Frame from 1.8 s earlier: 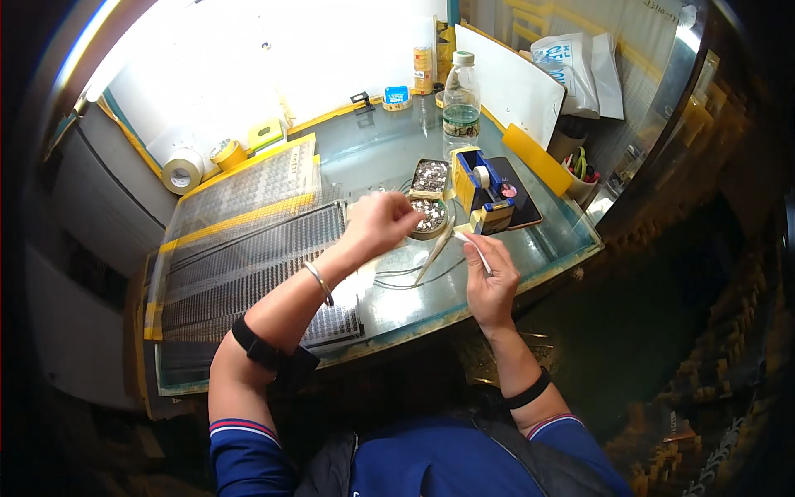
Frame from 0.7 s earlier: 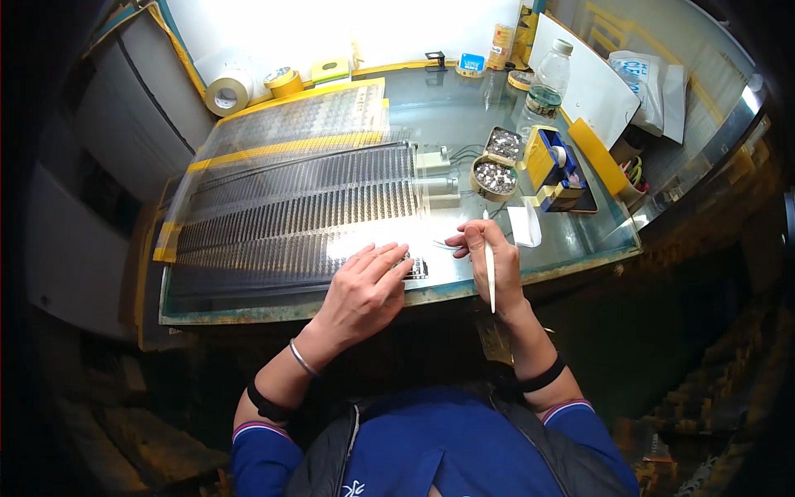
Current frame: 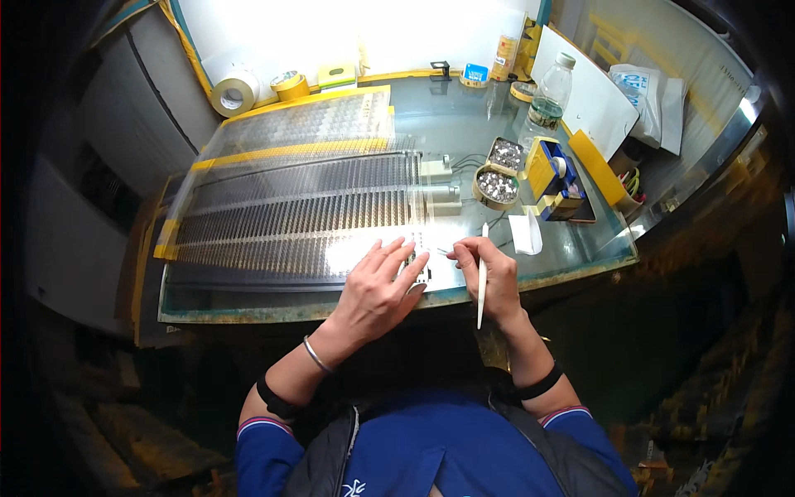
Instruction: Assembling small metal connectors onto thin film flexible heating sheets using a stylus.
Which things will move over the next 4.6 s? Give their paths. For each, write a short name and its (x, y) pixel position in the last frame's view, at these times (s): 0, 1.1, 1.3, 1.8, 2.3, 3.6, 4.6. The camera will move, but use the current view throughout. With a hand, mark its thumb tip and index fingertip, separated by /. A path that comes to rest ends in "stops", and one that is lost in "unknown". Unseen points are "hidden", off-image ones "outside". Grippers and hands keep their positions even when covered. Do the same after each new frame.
white stylus knife: (482, 281) (478, 277) (454, 281) (471, 331) (459, 331) (474, 321) (446, 311)
clear film sheet with black grid pattern: (302, 221) (358, 181) (355, 190) stops
left hand: (418, 286)/(420, 253) (298, 313)/(304, 304) (386, 339)/(387, 297) (405, 326)/(400, 293) (398, 324)/(402, 297) (402, 310)/(400, 297) (400, 289)/(402, 283)
right hand: (456, 249)/(458, 247) (446, 257)/(454, 231) (426, 261)/(436, 228) (441, 316)/(438, 302) (437, 318)/(429, 310) (434, 295)/(434, 289) (418, 302)/(422, 280)

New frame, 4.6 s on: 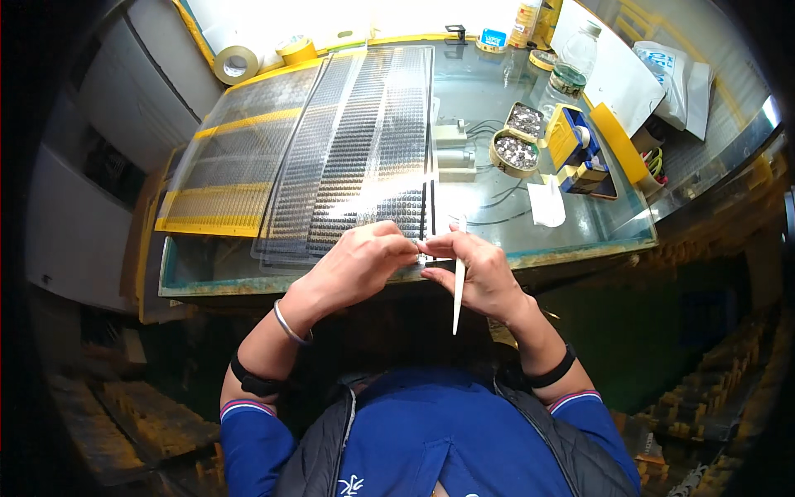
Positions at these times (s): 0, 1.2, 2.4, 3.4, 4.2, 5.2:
white stylus knife: (458, 283) (457, 282) (457, 278) (469, 267) (483, 277) (475, 287)
left hand: (409, 257)/(411, 251) (406, 265)/(403, 264) (418, 262)/(420, 252) (409, 243)/(413, 229) (424, 258)/(426, 246) (428, 258)/(437, 251)
right hand: (428, 272)/(433, 249) (436, 261)/(435, 249) (428, 269)/(438, 249) (428, 252)/(440, 229) (438, 253)/(460, 231) (437, 257)/(454, 252)

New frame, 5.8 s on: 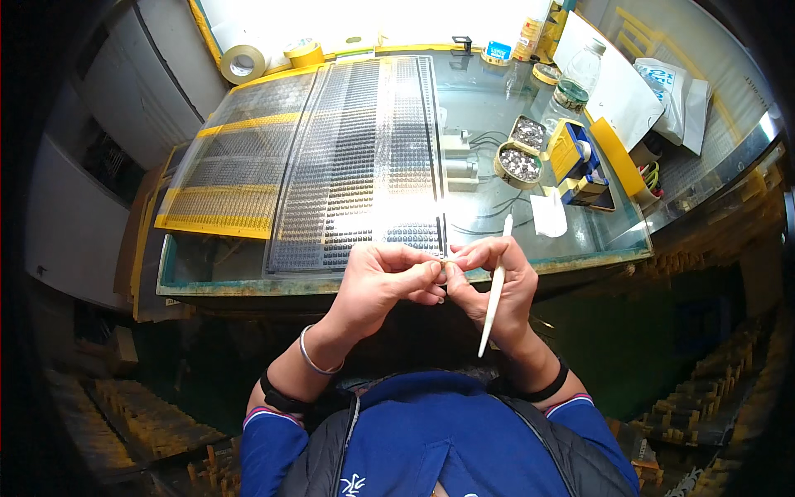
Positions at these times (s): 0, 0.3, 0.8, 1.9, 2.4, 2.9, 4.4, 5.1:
white stylus knife: (496, 288) (496, 288) (540, 281) (576, 278) (474, 213) stops
folded white tissue: (548, 214) (548, 214) (548, 214) (548, 214) (548, 214) (526, 259) (556, 228) (556, 228)
left hand: (434, 263)/(441, 265) (433, 264)/(439, 268) (428, 261)/(435, 266) (403, 265)/(415, 268) (403, 279)/(413, 282) (424, 277)/(434, 281) (431, 274)/(447, 277) (504, 156)/(503, 149)
right hand: (446, 269)/(466, 260) (445, 270)/(464, 261) (500, 248)/(517, 238) (565, 243)/(577, 230) (534, 212)/(562, 192) (513, 280)/(524, 247) (583, 213)/(599, 195) (574, 173)/(602, 158)

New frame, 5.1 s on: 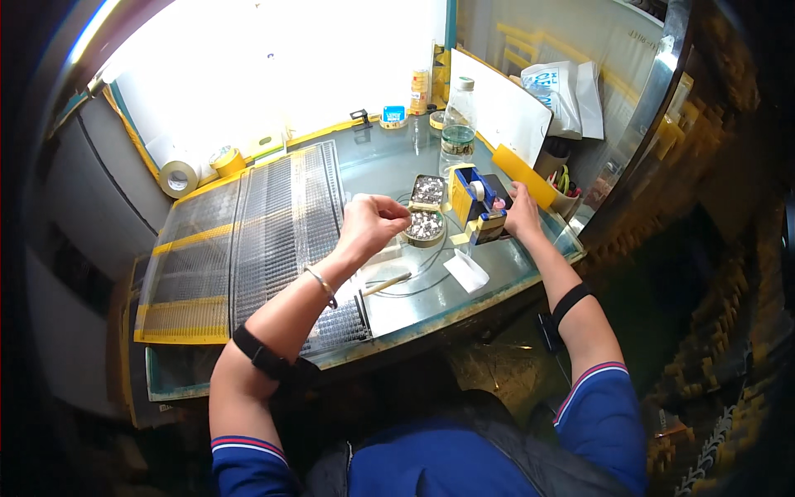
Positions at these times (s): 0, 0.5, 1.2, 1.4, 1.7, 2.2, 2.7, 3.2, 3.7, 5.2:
white stylus knife: (386, 283) (386, 283) (386, 283) (386, 283) (387, 283) (393, 293) (400, 305) (426, 318) (437, 317) hidden
left hand: (406, 221)/(405, 214) (407, 216)/(410, 203) (405, 220)/(407, 214) (402, 224)/(405, 217) (395, 228)/(400, 220) (377, 297)/(377, 283) (369, 275)/(370, 278) (346, 326)/(347, 317) (296, 351)/(292, 351) (308, 364)/(316, 353)
right hand: (489, 206)/(514, 181) (518, 179)/(539, 167) (409, 277)/(411, 259) (404, 281)/(406, 266) (407, 284)/(406, 270) (406, 290)/(408, 276) (400, 308)/(403, 255) (396, 316)/(396, 272) (402, 303)/(398, 273) unknown

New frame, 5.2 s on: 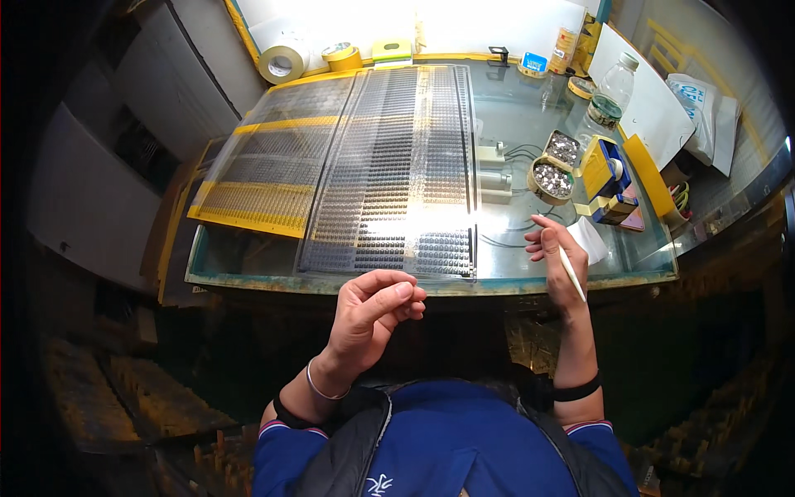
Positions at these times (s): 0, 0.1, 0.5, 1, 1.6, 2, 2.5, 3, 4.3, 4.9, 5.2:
white stylus knife: hidden hidden (569, 269) (531, 298) (523, 304) (509, 299) (520, 302) (580, 295) (546, 272) (547, 277) (550, 293)
left hand: (397, 287)/(409, 278) (398, 288)/(409, 281) (397, 285)/(406, 286) (436, 298)/(448, 290) (449, 311)/(461, 296) (450, 315)/(461, 305) (447, 308)/(462, 302) (439, 296)/(436, 293) (427, 343)/(431, 333) (464, 343)/(471, 332) (445, 301)/(441, 247)

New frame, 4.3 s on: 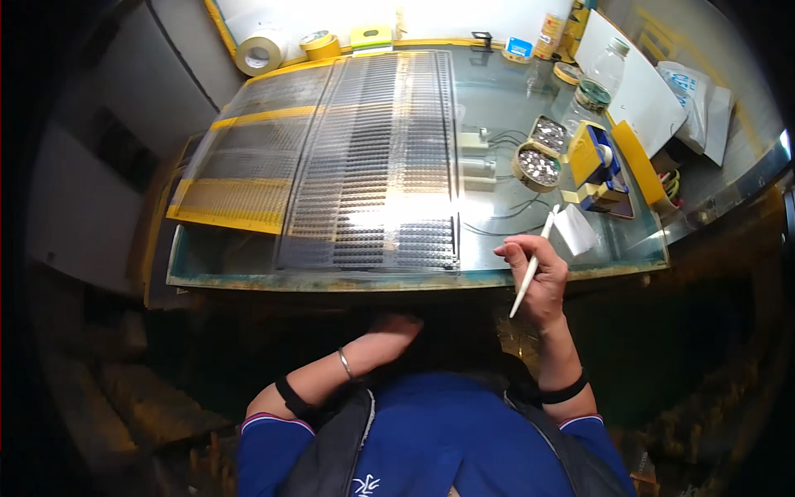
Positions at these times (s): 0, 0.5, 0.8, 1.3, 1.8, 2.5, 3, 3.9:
white stylus knife: (533, 263) (536, 269) (538, 286) (511, 311) (508, 311) (495, 322) (499, 285) (498, 285)
left hand: (413, 336)/(416, 326) (450, 338)/(456, 327) (429, 295)/(423, 240) (442, 303)/(448, 270) (439, 300)/(448, 273) (439, 297)/(447, 277) (449, 271)/(449, 261) (443, 273)/(447, 256)
right hand: (505, 247)/(507, 243) (530, 263)/(514, 222) (514, 265)/(501, 244) (486, 298)/(478, 290) (481, 296)/(478, 288) (473, 298)/(470, 291) (467, 266)/(469, 244) (462, 271)/(467, 255)

